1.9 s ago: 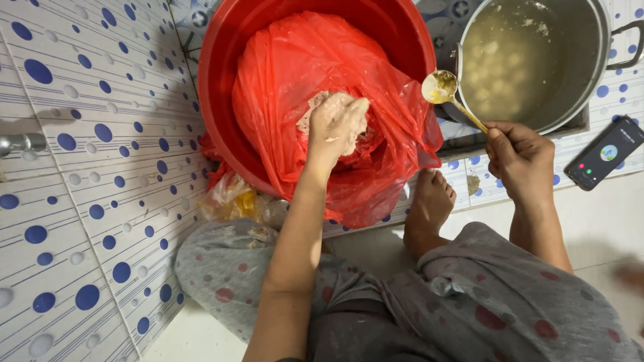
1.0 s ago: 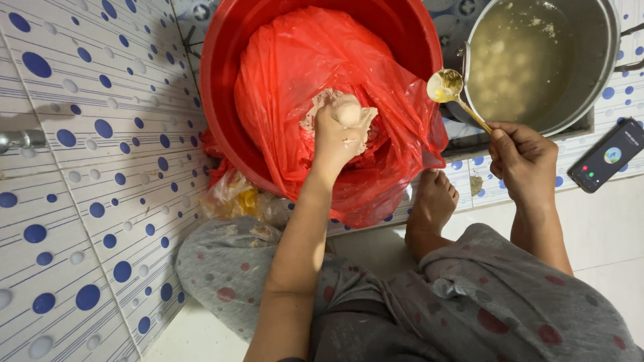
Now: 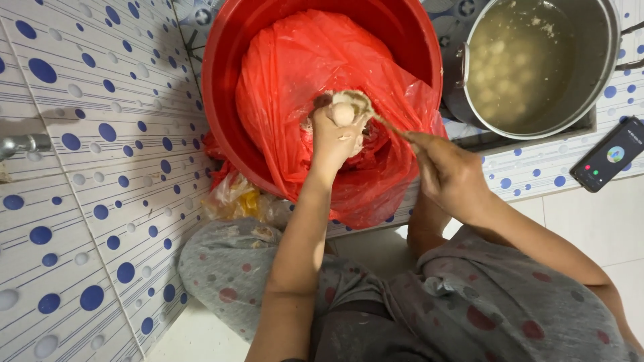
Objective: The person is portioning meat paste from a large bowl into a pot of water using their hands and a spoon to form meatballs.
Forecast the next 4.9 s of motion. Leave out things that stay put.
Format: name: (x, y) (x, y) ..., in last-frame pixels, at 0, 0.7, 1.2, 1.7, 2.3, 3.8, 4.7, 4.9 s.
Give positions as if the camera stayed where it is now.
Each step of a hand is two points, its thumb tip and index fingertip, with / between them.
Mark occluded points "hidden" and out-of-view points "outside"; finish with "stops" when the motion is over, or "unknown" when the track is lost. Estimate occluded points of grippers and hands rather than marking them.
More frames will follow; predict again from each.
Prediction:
gold metal spoon: (374, 115) (522, 83) (414, 119) (391, 139) (513, 121) outside (625, 229) (605, 197)
lump of pale meat paste: (348, 121) (347, 114) (358, 119) (358, 117) (329, 103) (313, 131) (326, 158) (327, 143)
pale round meatball: (342, 115) (508, 74) hidden hidden hidden hidden hidden hidden
left hand: (371, 115)/(363, 110) (361, 106)/(357, 106) (377, 107)/(356, 101) (382, 112)/(375, 106) (352, 93)/(329, 108) (341, 125)/(327, 123) (349, 143)/(344, 149) (345, 146)/(338, 136)
right hand: (417, 145)/(407, 137) (543, 114)/(537, 110) (454, 143)/(448, 138) (428, 147)/(417, 149) (542, 166)/(532, 157) (643, 225)/(641, 215) (590, 287)/(575, 267) (575, 258)/(563, 237)

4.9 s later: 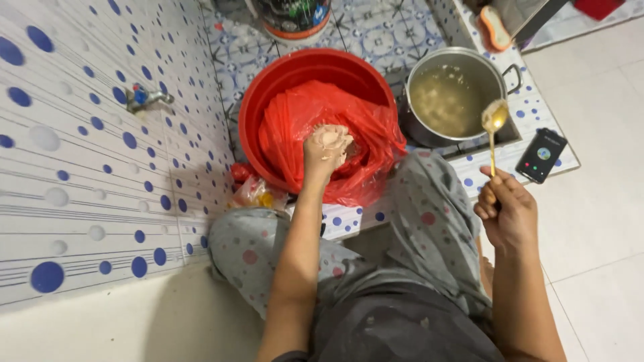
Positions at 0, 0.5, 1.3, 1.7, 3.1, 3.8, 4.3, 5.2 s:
gold metal spoon: (492, 133) (389, 121) (355, 131) (350, 147) (364, 173) (346, 168) (344, 147) (414, 125)
lump of pale meat paste: (332, 142) (332, 146) (340, 157) (337, 164) (332, 162) (316, 167) (317, 160) (332, 161)
left hand: (343, 144)/(338, 135) (349, 143)/(340, 136) (354, 157)/(345, 149) (350, 163)/(344, 160) (348, 162)/(338, 152) (300, 149)/(310, 158) (307, 147)/(314, 155) (346, 158)/(336, 156)
right hand: (497, 178)/(486, 168) (413, 145)/(406, 142) (386, 145)/(379, 140) (378, 158)/(370, 156) (392, 178)/(388, 180) (373, 176)/(364, 173) (380, 158)/(369, 154) (434, 147)/(429, 146)

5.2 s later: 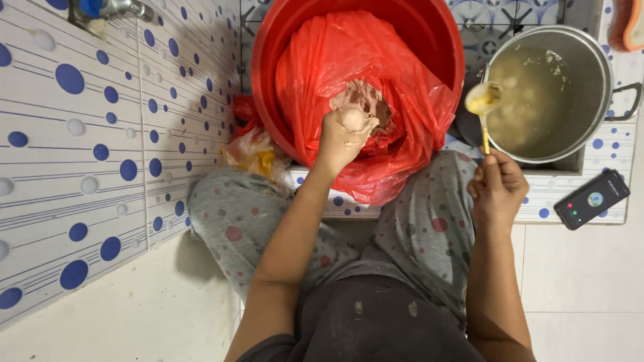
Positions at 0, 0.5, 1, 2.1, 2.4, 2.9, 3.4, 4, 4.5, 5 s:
gold metal spoon: (483, 115) (418, 107) (382, 125) (511, 103) (503, 114) (494, 110) (499, 99) (480, 110) stops
lump of pale meat paste: (355, 123) (361, 121) (358, 126) (346, 116) (348, 112) (355, 114) (352, 119) (348, 88) (344, 95) (353, 100)
left hand: (373, 125)/(363, 117) (383, 128)/(376, 107) (378, 128)/(370, 121) (357, 123)/(350, 123) (360, 134)/(356, 112) (363, 136)/(358, 129) (358, 148)/(350, 132) (359, 76)/(359, 81) (348, 77)/(346, 69) (369, 77)/(364, 76)
right hand: (492, 156)/(486, 151) (445, 149)/(438, 140) (411, 157)/(403, 148) (513, 142)/(509, 137) (504, 151)/(499, 144) (496, 146)/(491, 140) (500, 135)/(496, 130) (482, 145)/(473, 142) stops

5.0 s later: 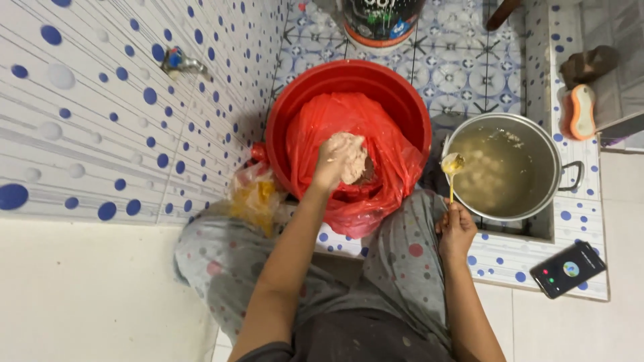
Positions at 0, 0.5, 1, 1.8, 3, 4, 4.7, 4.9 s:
gold metal spoon: (451, 175) (461, 175) (425, 151) (376, 149) (477, 181) (504, 192) (499, 178) (460, 171)
lump of pale meat paste: (349, 157) (354, 150) (359, 154) (362, 164) (349, 170) (350, 180) (356, 168) (362, 168)
left hand: (361, 140)/(358, 140) (354, 129)/(360, 146) (371, 149)/(357, 152) (375, 165)/(368, 161) (353, 180)/(352, 173) (349, 168)/(353, 168) (362, 167)/(363, 155) (378, 165)/(372, 159)
right hand: (456, 204)/(448, 200) (465, 203)/(457, 200) (438, 179)/(431, 175) (401, 172)/(394, 166) (492, 197)/(489, 192) (521, 212)/(515, 208) (513, 207)/(508, 202) (479, 199)/(476, 195)

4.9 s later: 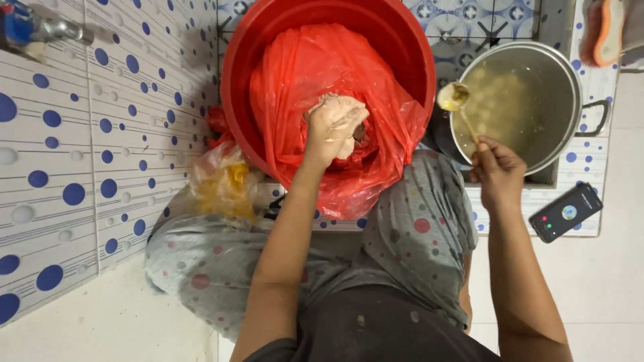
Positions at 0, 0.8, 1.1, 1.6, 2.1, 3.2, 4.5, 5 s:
gold metal spoon: (462, 111) (396, 94) (368, 97) (395, 126) (507, 126) (432, 129) (436, 117) (377, 118)
lump of pale meat paste: (344, 122) (348, 112) (348, 116) (339, 116) (321, 123) (351, 129) (350, 132) (354, 136)
pale round meatball: hidden (345, 106) (344, 110) (380, 114) (486, 125) hidden hidden hidden
left hand: (363, 116)/(355, 108) (370, 117)/(359, 101) (358, 126)/(353, 108) (354, 120)/(350, 110) (333, 129)/(326, 126) (354, 126)/(342, 106) (366, 117)/(368, 122) (378, 131)/(365, 135)
right hand: (484, 144)/(479, 140) (433, 131)/(424, 123) (410, 128)/(396, 119) (427, 151)/(421, 146) (518, 151)/(517, 147) (442, 166)/(439, 157) (451, 159)/(446, 150) (414, 154)/(404, 143)

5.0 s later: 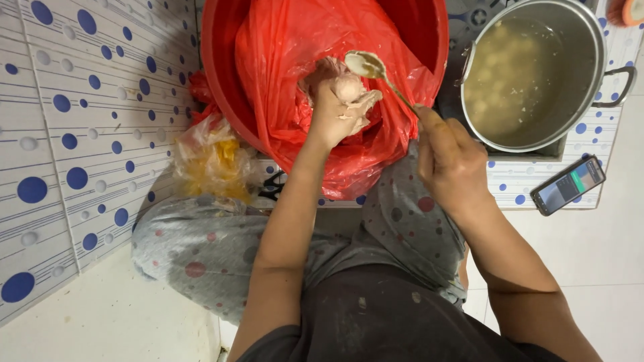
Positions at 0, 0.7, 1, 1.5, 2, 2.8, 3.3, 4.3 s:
gold metal spoon: (384, 78) (447, 103) (504, 95) (390, 134) (379, 128) (396, 94) (395, 95) (405, 88)
lump of pale meat paste: (352, 101) (337, 100) (334, 97) (364, 102) (339, 91) (360, 94) (350, 89) (345, 96)
pale round meatball: (347, 87) (434, 87) (488, 90) hidden hidden hidden hidden hidden
left hand: (379, 95)/(365, 100) (353, 103)/(349, 102) (349, 97)/(341, 101) (352, 67)/(360, 80) (351, 86)/(355, 84) (389, 82)/(378, 74) (359, 81)/(360, 67) (366, 81)/(363, 87)
right hand: (425, 122)/(415, 109) (474, 142)/(466, 140) (512, 122)/(509, 117) (415, 155)/(409, 151) (404, 155)/(396, 149) (410, 126)/(404, 117) (410, 130)/(406, 121) (423, 127)/(419, 120)

